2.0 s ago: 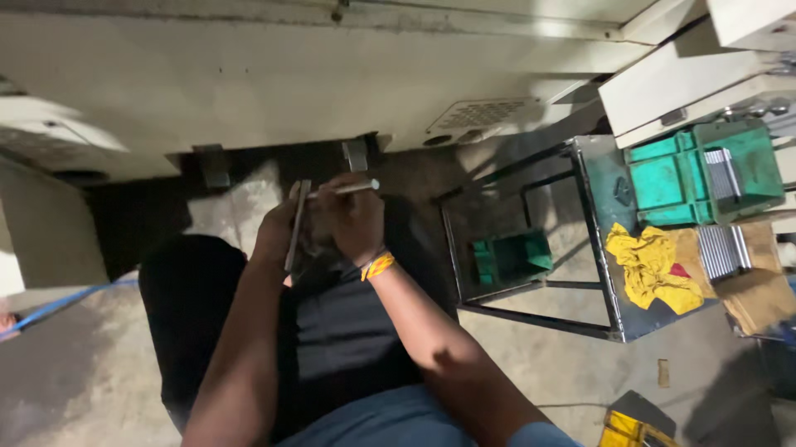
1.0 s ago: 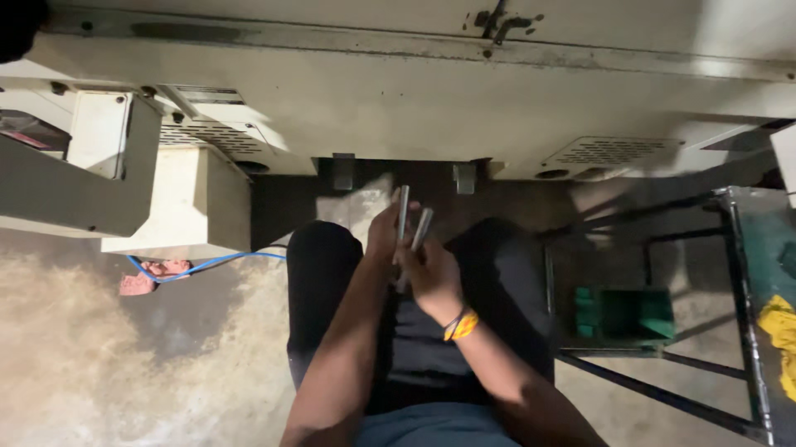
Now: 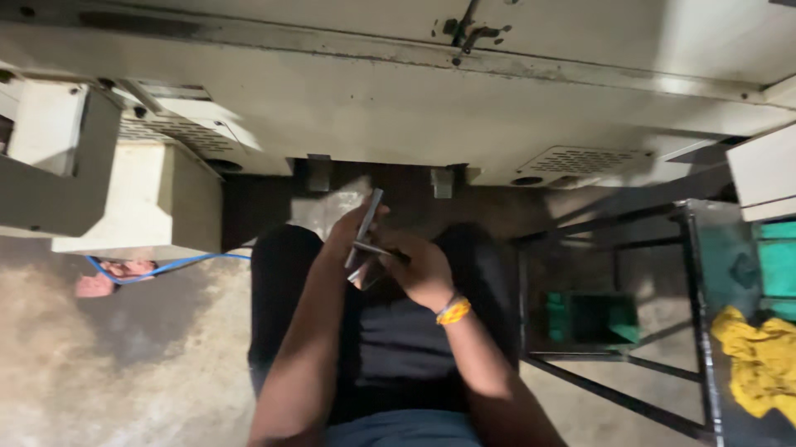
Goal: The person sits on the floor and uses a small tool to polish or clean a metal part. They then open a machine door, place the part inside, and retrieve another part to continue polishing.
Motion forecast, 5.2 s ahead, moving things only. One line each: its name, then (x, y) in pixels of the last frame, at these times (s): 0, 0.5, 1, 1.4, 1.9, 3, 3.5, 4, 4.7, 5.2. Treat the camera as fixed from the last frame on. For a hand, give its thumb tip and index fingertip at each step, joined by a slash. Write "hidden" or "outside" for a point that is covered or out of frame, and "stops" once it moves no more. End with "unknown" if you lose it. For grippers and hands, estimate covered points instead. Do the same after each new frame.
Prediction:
slim steel rod: (383, 252) (378, 255) (377, 249) (373, 257) (378, 251) (380, 243) (379, 242) (387, 232) stops
right hand: (384, 259)/(385, 246) (386, 256)/(386, 249) (384, 249)/(381, 243) (378, 254)/(377, 247) (380, 255)/(382, 246) (381, 249)/(386, 243) (381, 246)/(384, 240) (388, 237)/(390, 235) (391, 234)/(395, 229) (394, 234)/(395, 230)

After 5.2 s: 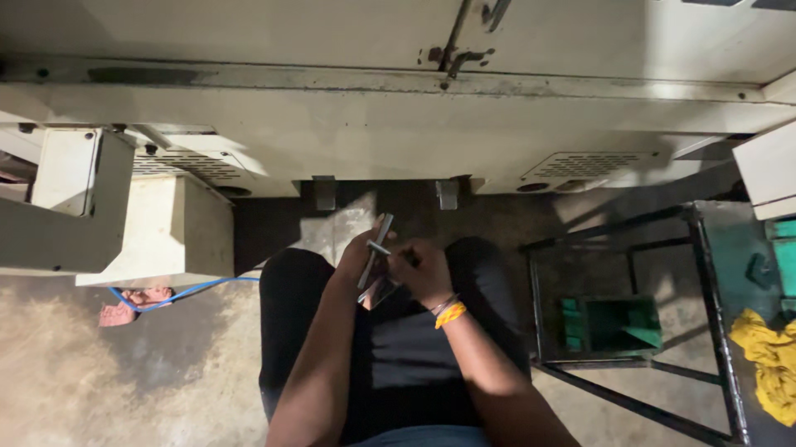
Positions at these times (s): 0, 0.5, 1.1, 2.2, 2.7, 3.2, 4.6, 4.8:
slim steel rod: (376, 251) (381, 255) (379, 255) (382, 255) (387, 265) (389, 267) (373, 249) (369, 250)
slim steel rod: (391, 253) (398, 246) (396, 254) (427, 236) (434, 234) (434, 234) (386, 264) (384, 263)
left hand: (376, 221)/(393, 237) (382, 234)/(397, 240) (378, 229)/(397, 239) (387, 232)/(395, 239) (401, 238)/(404, 255) (404, 246)/(406, 254) (369, 218)/(388, 231) (365, 223)/(383, 234)
right hand: (393, 259)/(395, 255) (402, 254)/(401, 257) (397, 259)/(399, 252) (413, 241)/(409, 242) (417, 244)/(411, 238) (420, 248)/(419, 243) (390, 261)/(386, 258) (388, 260)/(389, 260)

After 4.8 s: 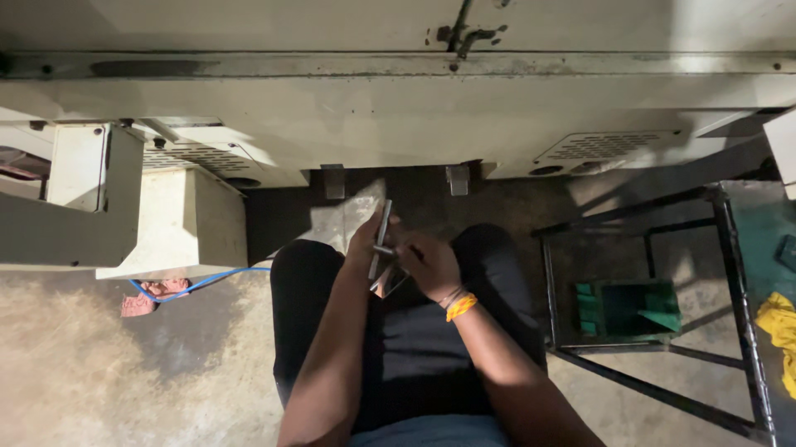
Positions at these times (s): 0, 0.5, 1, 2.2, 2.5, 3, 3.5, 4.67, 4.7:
slim steel rod: (381, 238) (379, 237) (376, 240) (395, 234) (392, 234) (388, 235) (391, 238) stops
slim steel rod: (397, 252) (399, 253) (409, 241) (428, 231) (436, 235) (424, 241) (420, 239) (433, 225) (433, 225)
left hand: (376, 212)/(395, 222) (375, 209)/(395, 219) (365, 210)/(370, 219) (380, 217)/(384, 226) (377, 216)/(375, 224) (375, 213)/(372, 227) (384, 214)/(379, 231) (386, 217)/(392, 225) (386, 216)/(393, 225)
right hand: (400, 249)/(401, 249) (397, 256)/(395, 251) (401, 251)/(410, 241) (429, 231)/(429, 219) (436, 234)/(437, 221) (422, 239)/(421, 231) (412, 237)/(417, 229) (416, 231)/(424, 224) (417, 230)/(424, 224)

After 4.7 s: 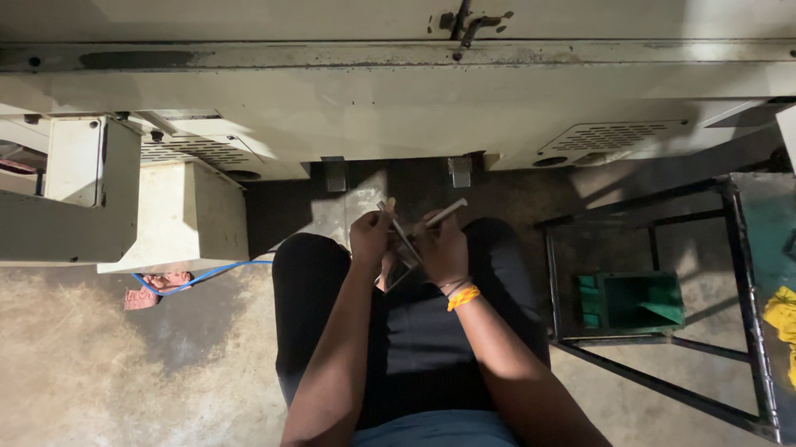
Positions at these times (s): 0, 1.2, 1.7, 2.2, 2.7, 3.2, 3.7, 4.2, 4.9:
slim steel rod: (399, 231) (384, 229) (393, 224) (390, 230) (385, 233) (383, 229) (381, 231) (386, 226) (402, 225)
left hand: (388, 210)/(395, 218) (374, 205)/(377, 215) (383, 207)/(385, 223) (379, 212)/(381, 226) (370, 215)/(380, 225) (372, 210)/(379, 219) (366, 210)/(376, 221) (373, 208)/(381, 217) (392, 207)/(399, 218)

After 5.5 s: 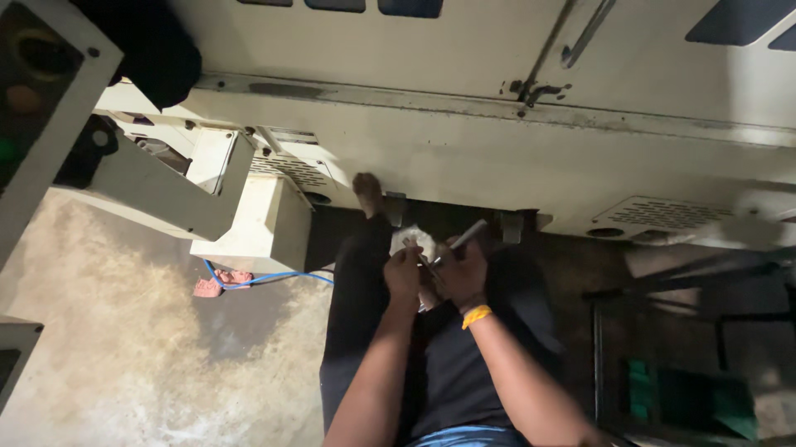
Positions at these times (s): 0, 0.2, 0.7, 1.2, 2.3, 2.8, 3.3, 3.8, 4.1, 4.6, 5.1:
slim steel rod: (458, 243) (467, 249) (476, 253) (475, 246) hidden hidden hidden hidden hidden hidden hidden
left hand: (412, 245)/(422, 247) (420, 243)/(429, 251) (421, 238)/(427, 247) (423, 233)/(431, 239) outside outside outside outside outside outside outside
right hand: (442, 245)/(450, 238) (449, 250)/(458, 245) (461, 253)/(472, 250) (454, 250)/(466, 242) (551, 33)/(567, 9) (529, 51)/(549, 41) (533, 60)/(535, 42) (531, 62)/(538, 39) (531, 61)/(538, 34) (518, 58)/(530, 34) (524, 50)/(537, 42)

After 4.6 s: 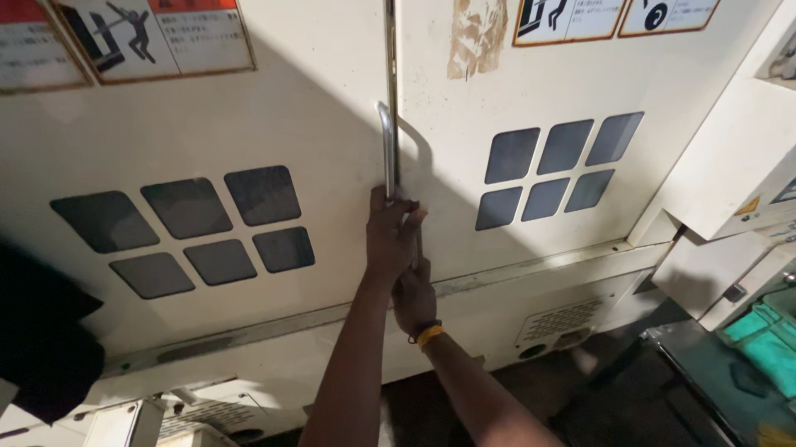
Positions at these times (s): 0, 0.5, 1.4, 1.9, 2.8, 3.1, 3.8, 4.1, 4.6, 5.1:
left hand: (424, 211)/(416, 208) (421, 218)/(420, 215) (425, 220)/(425, 214) (426, 219)/(427, 218) stops
right hand: (395, 282)/(396, 266) (395, 283)/(402, 275) (403, 287)/(407, 272) (403, 288)/(408, 280) stops

